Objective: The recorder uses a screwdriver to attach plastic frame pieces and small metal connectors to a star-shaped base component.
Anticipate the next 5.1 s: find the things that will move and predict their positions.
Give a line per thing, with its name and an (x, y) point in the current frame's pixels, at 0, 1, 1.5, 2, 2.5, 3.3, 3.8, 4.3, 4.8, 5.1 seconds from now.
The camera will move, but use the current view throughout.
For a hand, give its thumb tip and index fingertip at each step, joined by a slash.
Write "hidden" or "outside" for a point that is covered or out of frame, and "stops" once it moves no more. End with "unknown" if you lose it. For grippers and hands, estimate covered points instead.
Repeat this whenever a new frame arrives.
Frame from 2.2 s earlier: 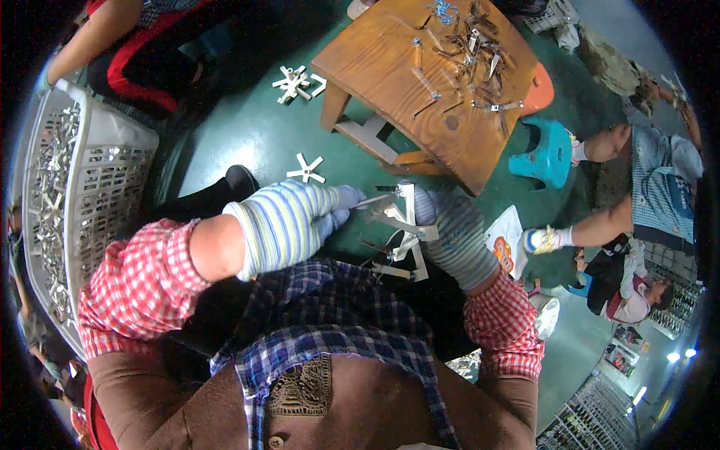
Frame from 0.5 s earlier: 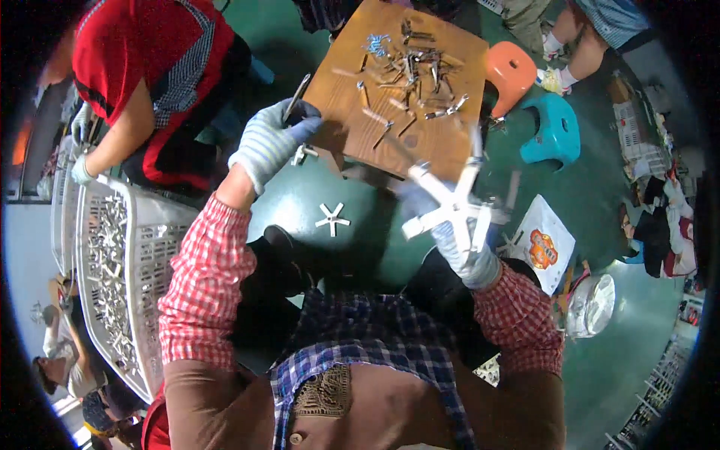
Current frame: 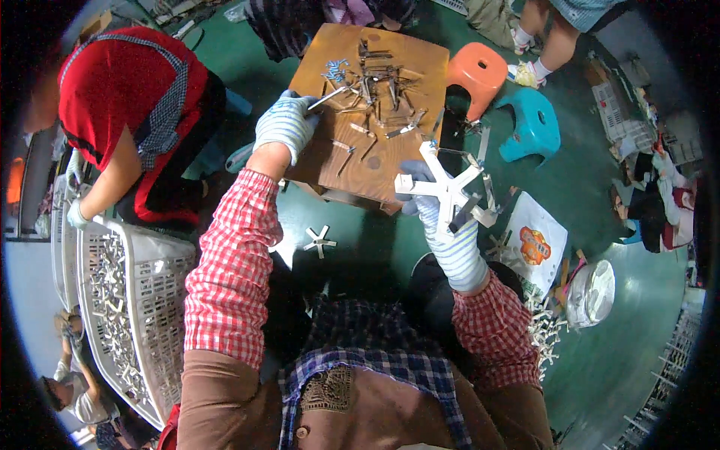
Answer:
green-handled screwdriver: (306, 109) (246, 193) (268, 239) (277, 239) (287, 245) (286, 241) (328, 272) (299, 242) (294, 298) (301, 296)
white star base with metal connectors: (448, 189) (406, 231) (387, 249) (386, 254) (396, 262) (390, 234) (418, 212) (429, 230) (419, 250) (421, 248)
hinged metal strip connector: (321, 141) (306, 224) (317, 257) (323, 255) (324, 267) (317, 273) (388, 201) (364, 220) (368, 218) (369, 217)
left hand: (314, 114)/(315, 103) (304, 208)/(305, 197) (315, 250)/(320, 239) (323, 248)/(327, 235) (326, 255)/(325, 242) (323, 264)/(325, 253) (344, 261)/(353, 279) (296, 246)/(320, 251) (286, 311)/(318, 269) (297, 306)/(324, 266)
right hand: (408, 191)/(415, 163) (395, 202)/(377, 182) (352, 253)/(341, 223) (364, 237)/(381, 224) (368, 254)/(381, 230) (380, 255)/(367, 240) (411, 216)/(380, 186) (393, 252)/(390, 206) (394, 222)/(381, 206) (386, 232)/(381, 208)

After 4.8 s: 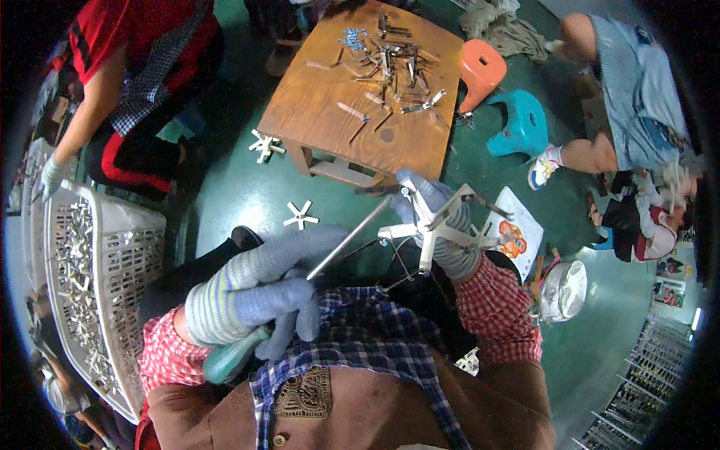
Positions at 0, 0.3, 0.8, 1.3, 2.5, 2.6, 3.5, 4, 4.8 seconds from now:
green-handled screwdriver: (313, 273) (317, 271) (319, 275) (316, 272) (281, 259) (281, 260) (268, 242) (278, 246) (262, 211)
white star base with metal connectors: (430, 228) (426, 228) (426, 230) (429, 228) (407, 253) (411, 253) (397, 234) (397, 249) (400, 211)
left hand: (310, 289)/(335, 241) (318, 283)/(339, 238) (321, 292)/(337, 243) (318, 288)/(332, 240) (300, 265)/(321, 236) (299, 262)/(320, 236) (301, 240)/(305, 227) (305, 248)/(320, 228) (291, 215)/(296, 199)
right hand: (406, 198)/(394, 180) (389, 209)/(388, 184) (396, 209)/(397, 181) (414, 212)/(419, 186) (407, 246)/(411, 241) (409, 249)/(410, 241) (392, 242)/(384, 235) (404, 238)/(402, 222) (386, 225)/(380, 209)

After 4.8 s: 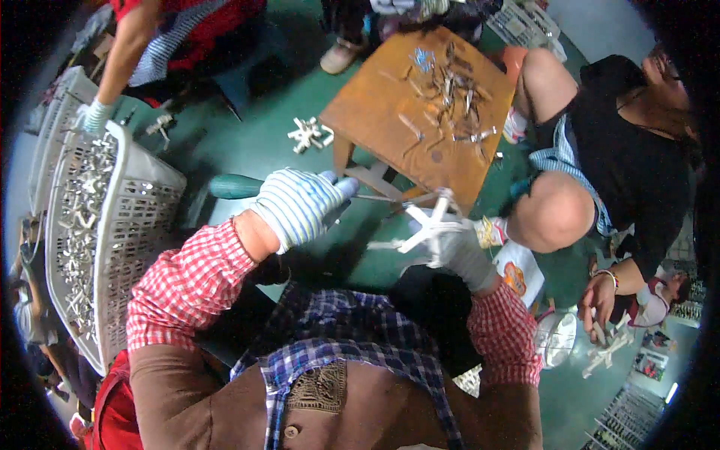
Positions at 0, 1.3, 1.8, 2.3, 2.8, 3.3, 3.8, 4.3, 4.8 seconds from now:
green-handled screwdriver: (309, 192) (115, 185) (212, 142) (219, 120) (310, 214) (328, 151) (401, 144) (356, 86) (312, 152)
white five-arm star base: (326, 209) (326, 209) (323, 215) (318, 216) (374, 237) (393, 256) (387, 270) (468, 212) (424, 226)
hinged metal strip connector: (417, 135) (417, 135) (417, 135) (417, 135) (417, 135) (417, 135) (441, 131) (396, 137) (353, 186)
left hand: (336, 204)/(346, 191) (76, 147)/(96, 136) (227, 138)/(230, 154) (233, 124)/(238, 125) (340, 238)/(357, 205) (366, 169)/(363, 189) (401, 137)/(421, 139) (404, 116)/(401, 116) (360, 180)/(362, 180)
right hand: (418, 237)/(415, 221) (369, 242)/(375, 223) (336, 222)/(339, 206) (321, 210)/(325, 211) (370, 245)/(358, 205) (388, 275)/(374, 258) (395, 269)/(388, 253) (478, 204)/(447, 175) (407, 226)/(404, 185)

